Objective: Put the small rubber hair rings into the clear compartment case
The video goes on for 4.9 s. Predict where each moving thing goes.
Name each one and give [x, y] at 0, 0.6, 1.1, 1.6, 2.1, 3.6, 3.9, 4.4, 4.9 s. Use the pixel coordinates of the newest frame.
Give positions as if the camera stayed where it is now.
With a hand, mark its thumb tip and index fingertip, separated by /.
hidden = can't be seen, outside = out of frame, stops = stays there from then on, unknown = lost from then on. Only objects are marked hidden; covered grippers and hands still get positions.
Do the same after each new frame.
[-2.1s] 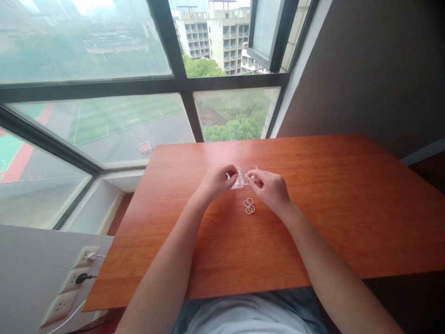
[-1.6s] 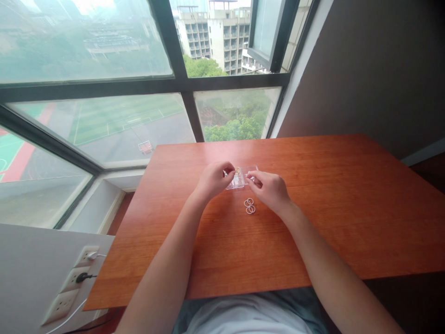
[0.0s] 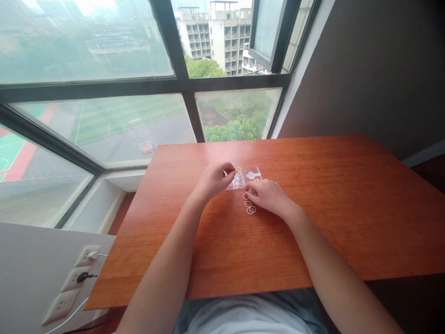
small white rubber hair ring: [245, 196] [246, 197] [247, 182] [247, 179] hidden hidden hidden hidden hidden
small white rubber hair ring: [248, 204] [248, 204] [248, 204] [248, 204] [248, 204] [247, 197] [247, 197] [244, 194] [247, 183]
left hand: [234, 174]/[235, 176] [234, 174]/[235, 176] [237, 176]/[238, 179] [246, 182]/[247, 184] [234, 173]/[236, 173] stops
right hand: [249, 193]/[248, 193] [248, 195]/[248, 196] [251, 182]/[249, 181] [251, 182]/[250, 181] [252, 181]/[249, 179] [248, 195]/[248, 196] [250, 195]/[251, 197] [247, 192]/[247, 193] [250, 183]/[247, 183]

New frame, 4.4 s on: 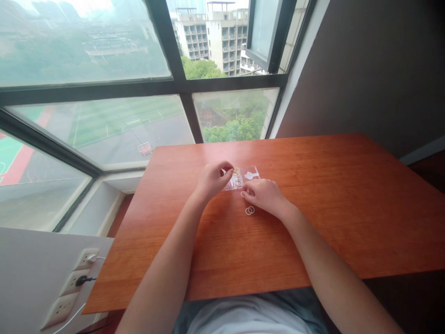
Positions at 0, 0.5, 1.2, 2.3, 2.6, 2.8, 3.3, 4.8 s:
small white rubber hair ring: [243, 194] [245, 183] [247, 179] hidden hidden hidden hidden hidden
small white rubber hair ring: [251, 210] [251, 210] [251, 210] [251, 210] [251, 210] [251, 210] [251, 211] [248, 176]
left hand: [232, 172]/[234, 173] [233, 173]/[235, 174] [245, 180]/[247, 183] [233, 173]/[234, 174] [233, 173]/[235, 174] [232, 172]/[233, 173] [232, 172]/[234, 174] [244, 178]/[245, 181]
right hand: [246, 193]/[246, 193] [249, 183]/[246, 183] [250, 179]/[250, 179] [251, 181]/[248, 180] [250, 183]/[248, 183] [250, 189]/[248, 190] [250, 210]/[252, 212] [252, 178]/[251, 178]

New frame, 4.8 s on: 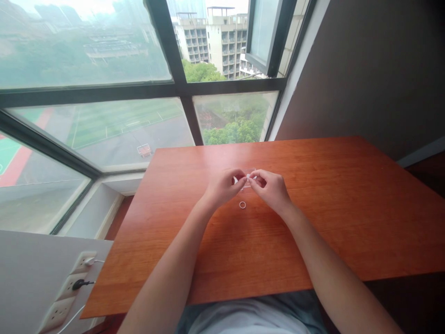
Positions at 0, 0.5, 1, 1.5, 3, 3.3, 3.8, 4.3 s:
small white rubber hair ring: [243, 205] [243, 205] [243, 205] [243, 204] [247, 181] [246, 180] hidden hidden
left hand: [244, 180]/[245, 183] [235, 178]/[237, 179] [234, 177]/[236, 177] [233, 176]/[235, 177] [245, 182]/[246, 185] [243, 182]/[245, 185] [232, 174]/[233, 176] [233, 175]/[235, 176]
right hand: [251, 181]/[251, 180] [252, 181]/[250, 180] [251, 184]/[247, 181] [245, 202]/[242, 202] [251, 183]/[249, 181] stops

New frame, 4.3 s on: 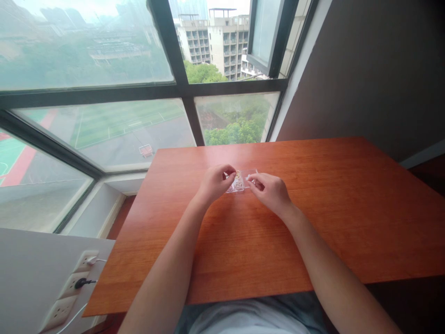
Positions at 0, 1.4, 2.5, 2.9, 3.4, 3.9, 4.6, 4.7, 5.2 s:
left hand: [234, 175]/[236, 177] [235, 194]/[230, 167] [242, 191]/[239, 171] stops
right hand: [251, 183]/[249, 183] [261, 179]/[263, 177] [247, 184]/[242, 177] [247, 183]/[245, 175] [249, 184]/[247, 176] [249, 183]/[248, 174] [252, 182]/[251, 178] [251, 182]/[250, 177] [252, 183]/[251, 182]

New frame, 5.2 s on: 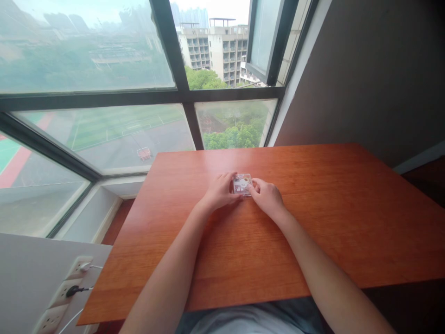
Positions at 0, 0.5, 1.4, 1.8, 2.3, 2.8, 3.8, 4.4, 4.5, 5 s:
clear plastic case with hinged lid: [242, 185] [242, 185] [243, 187] [243, 187] [243, 185] [248, 181] [285, 172] stops
left hand: [242, 197]/[239, 175] [241, 197]/[239, 175] [242, 199]/[241, 178] [241, 199]/[241, 180] [240, 198]/[239, 174] [234, 193]/[239, 178] [233, 192]/[239, 179] [238, 196]/[250, 185] [237, 196]/[250, 186] [234, 194]/[246, 185]
right hand: [251, 187]/[250, 186] [249, 187]/[249, 179] [246, 196]/[241, 183] [247, 195]/[242, 182] [245, 192]/[244, 182] [248, 191]/[251, 184] [278, 174]/[283, 171] [236, 191]/[235, 198] [235, 191]/[234, 197] [231, 188]/[231, 196]

